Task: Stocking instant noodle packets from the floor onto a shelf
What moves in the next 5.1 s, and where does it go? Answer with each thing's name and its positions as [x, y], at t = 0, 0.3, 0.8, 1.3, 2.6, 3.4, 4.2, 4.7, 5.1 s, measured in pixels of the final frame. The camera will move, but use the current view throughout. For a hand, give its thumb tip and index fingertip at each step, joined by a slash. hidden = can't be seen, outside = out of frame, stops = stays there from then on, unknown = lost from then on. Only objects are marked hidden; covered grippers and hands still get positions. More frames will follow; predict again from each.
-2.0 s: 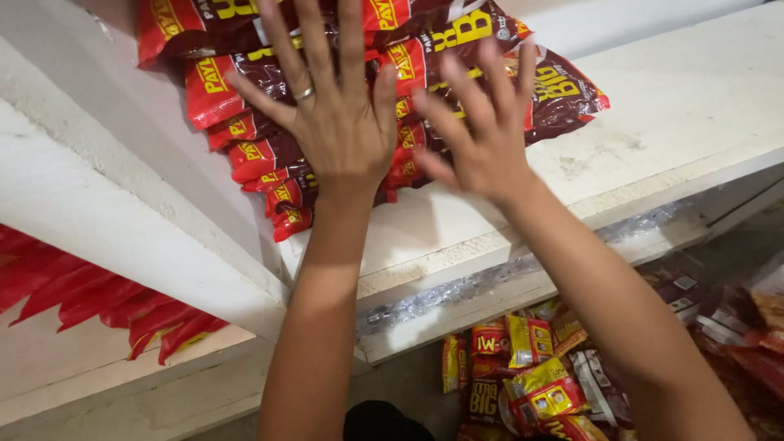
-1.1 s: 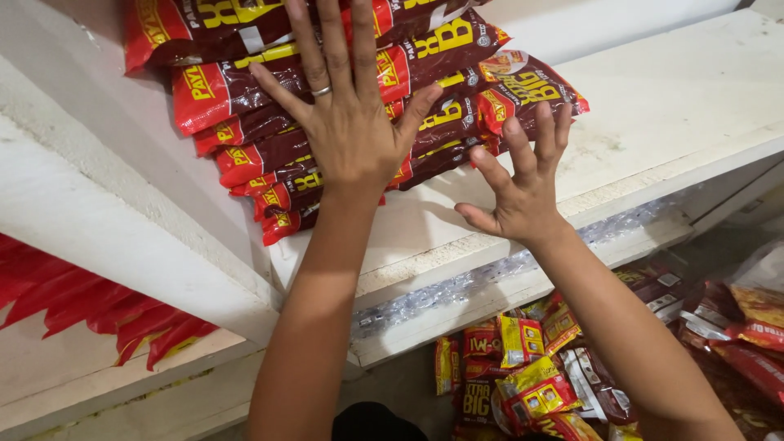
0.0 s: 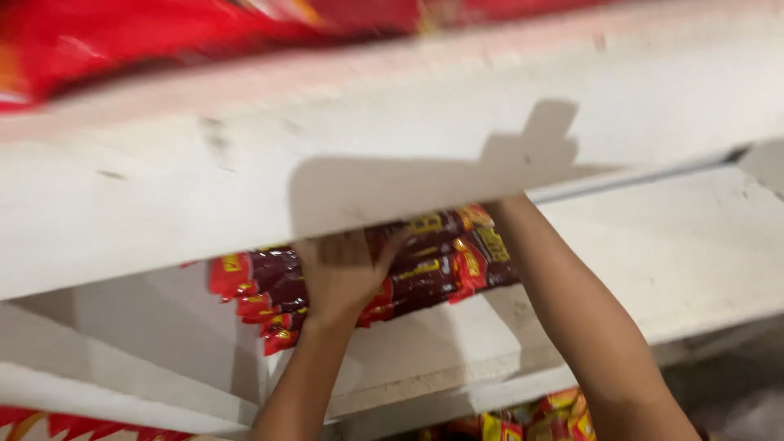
maroon Xtra Big noodle packet: [241, 218] [241, 218] [241, 218] [241, 218] [241, 218] [241, 218] [262, 186] [531, 178] [516, 209]
left hand: [401, 232]/[350, 185] [399, 233]/[363, 229] [404, 234]/[370, 188] [402, 247]/[371, 184] [403, 238]/[379, 169] [313, 340]/[312, 326] [325, 312]/[280, 274] [357, 374]/[333, 335] [370, 369]/[347, 330]
right hand: [517, 137]/[496, 133] [548, 159]/[536, 158] [521, 208]/[541, 188] [473, 244]/[467, 212] [410, 327]/[416, 326] [230, 274]/[185, 193] [277, 136]/[297, 123] [582, 132]/[596, 139] [547, 200]/[563, 151]

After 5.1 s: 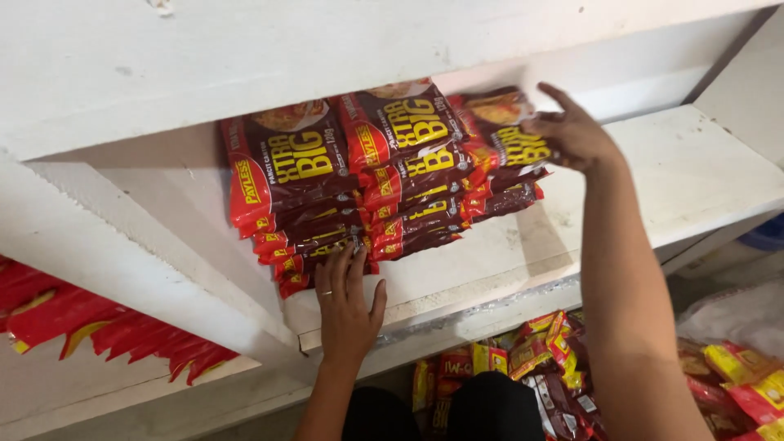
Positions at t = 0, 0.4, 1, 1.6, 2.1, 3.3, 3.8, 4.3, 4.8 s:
maroon Xtra Big noodle packet: [505, 129] [484, 126] [497, 141] stops
left hand: [384, 282]/[362, 249] [384, 282]/[367, 250] [379, 274]/[374, 250] [380, 262]/[379, 260] [333, 276]/[332, 272] [349, 199]/[283, 165] [346, 195]/[296, 160] [347, 209]/[298, 169] [426, 227]/[420, 192]
right hand: [527, 124]/[539, 80] [478, 109]/[473, 101] [495, 181]/[492, 158] [459, 237]/[466, 236] [361, 269]/[367, 272] [434, 133]/[415, 109] [385, 216]/[384, 176] [402, 244]/[399, 202] [626, 386]/[650, 361]

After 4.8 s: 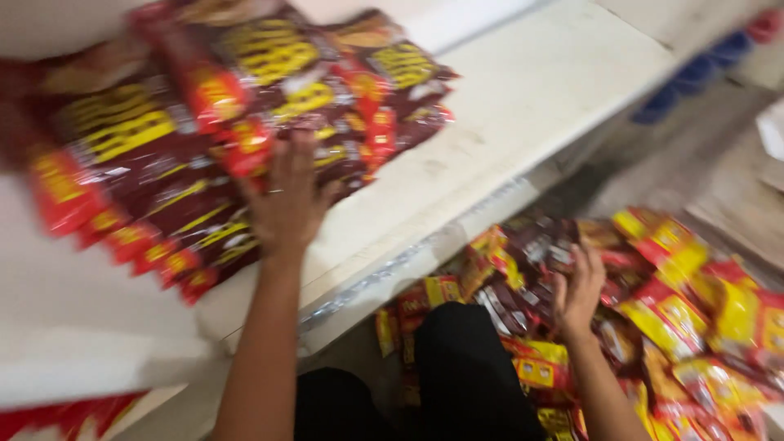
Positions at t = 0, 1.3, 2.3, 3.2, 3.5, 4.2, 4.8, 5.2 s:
maroon Xtra Big noodle packet: hidden [507, 302] [442, 301] [523, 101] [433, 5] [379, 33] [359, 42] [360, 61]
left hand: [336, 177]/[313, 138] [503, 362]/[459, 293] [413, 337]/[410, 322] [390, 352]/[396, 351] [342, 380]/[345, 376] [346, 345]/[344, 330] [355, 93]/[355, 89] [252, 2]/[241, 18]
right hand: [556, 276]/[572, 247] [538, 285]/[550, 280] [498, 284]/[479, 250] [575, 109]/[566, 92] outside [394, 5]/[399, 2] [342, 48]/[328, 24] [322, 16]/outside

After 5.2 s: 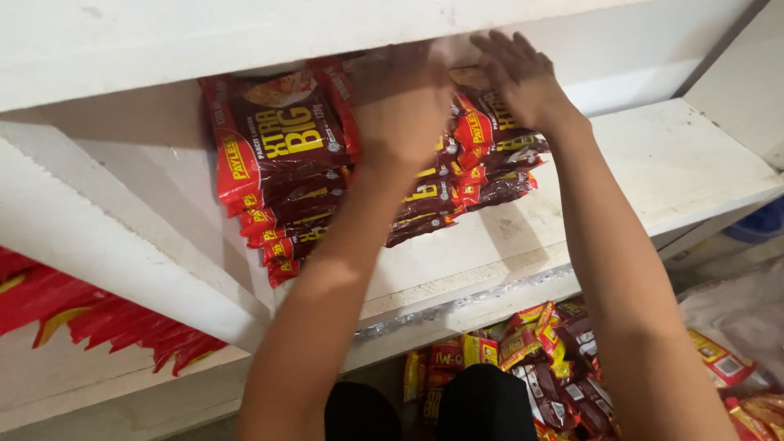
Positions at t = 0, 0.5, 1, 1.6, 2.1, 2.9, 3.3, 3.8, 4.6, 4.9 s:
maroon Xtra Big noodle packet: [492, 114] [508, 103] [508, 98] [525, 100] [513, 100] stops
maroon Xtra Big noodle packet: hidden hidden hidden hidden hidden [592, 319] [582, 357] [502, 367] [484, 373] [477, 412]
left hand: [443, 55]/[427, 64] [470, 92]/[431, 52] [463, 144]/[426, 35] [481, 136]/[491, 125] [477, 59]/[433, 63] [418, 303]/[381, 232] [438, 375]/[432, 339] [466, 370]/[435, 321] [476, 400]/[459, 354] [452, 382]/[456, 380]
right hand: [482, 73]/[475, 44] [461, 83]/[459, 65] [487, 106]/[488, 82] [567, 127]/[577, 124] [732, 216]/[739, 202] [587, 340]/[590, 332] [595, 366]/[602, 360] [570, 374]/[569, 359] [519, 379]/[514, 378] [485, 385]/[491, 388]

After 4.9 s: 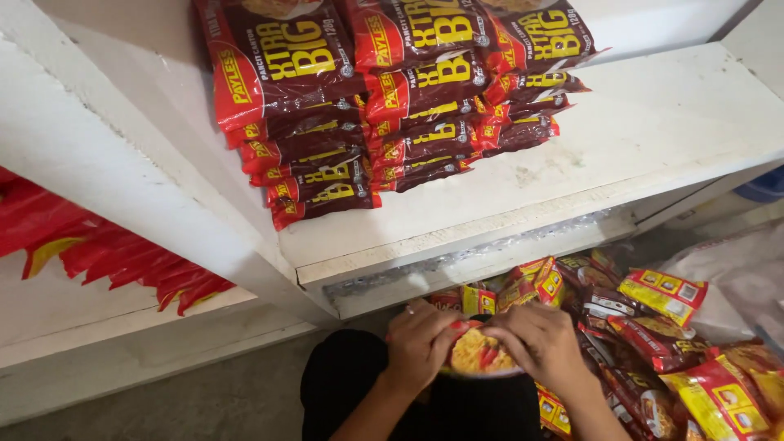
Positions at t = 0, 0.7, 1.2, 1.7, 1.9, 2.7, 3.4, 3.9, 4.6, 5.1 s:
maroon Xtra Big noodle packet: [480, 349] [469, 322] [500, 291] [619, 18] outside [525, 18] [526, 13] outside [525, 12] [532, 16]
left hand: [456, 322]/[460, 320] [406, 300]/[416, 298] [464, 351]/[462, 337] [400, 363]/[398, 343] [368, 373]/[366, 350] [407, 247]/[400, 223] [470, 12]/outside [520, 44]/[556, 22] outside [477, 80]/outside
right hand: [488, 325]/[494, 328] [486, 368]/[483, 319] [539, 329]/[533, 298] [693, 12]/[665, 17] outside outside outside [626, 30]/outside outside outside

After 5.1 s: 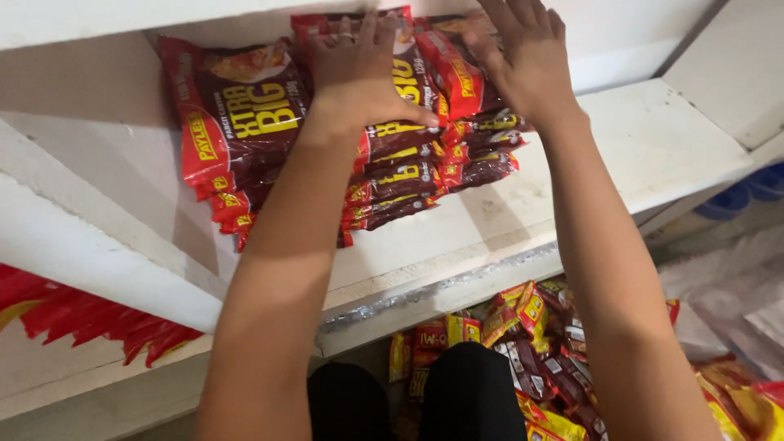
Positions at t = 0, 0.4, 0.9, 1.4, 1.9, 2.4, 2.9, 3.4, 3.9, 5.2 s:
maroon Xtra Big noodle packet: [478, 67] [496, 99] stops
maroon Xtra Big noodle packet: hidden hidden [568, 381] [547, 378] [553, 382] [547, 362] [500, 381] [497, 363] [518, 374] [578, 151]
right hand: [471, 38]/outside [701, 225]/[680, 196] [540, 382]/[547, 387] [512, 377]/[542, 389] [533, 385]/[540, 389] [553, 403]/[548, 375] outside [574, 392]/[572, 387] [562, 349]/[563, 352] [618, 147]/[612, 160]

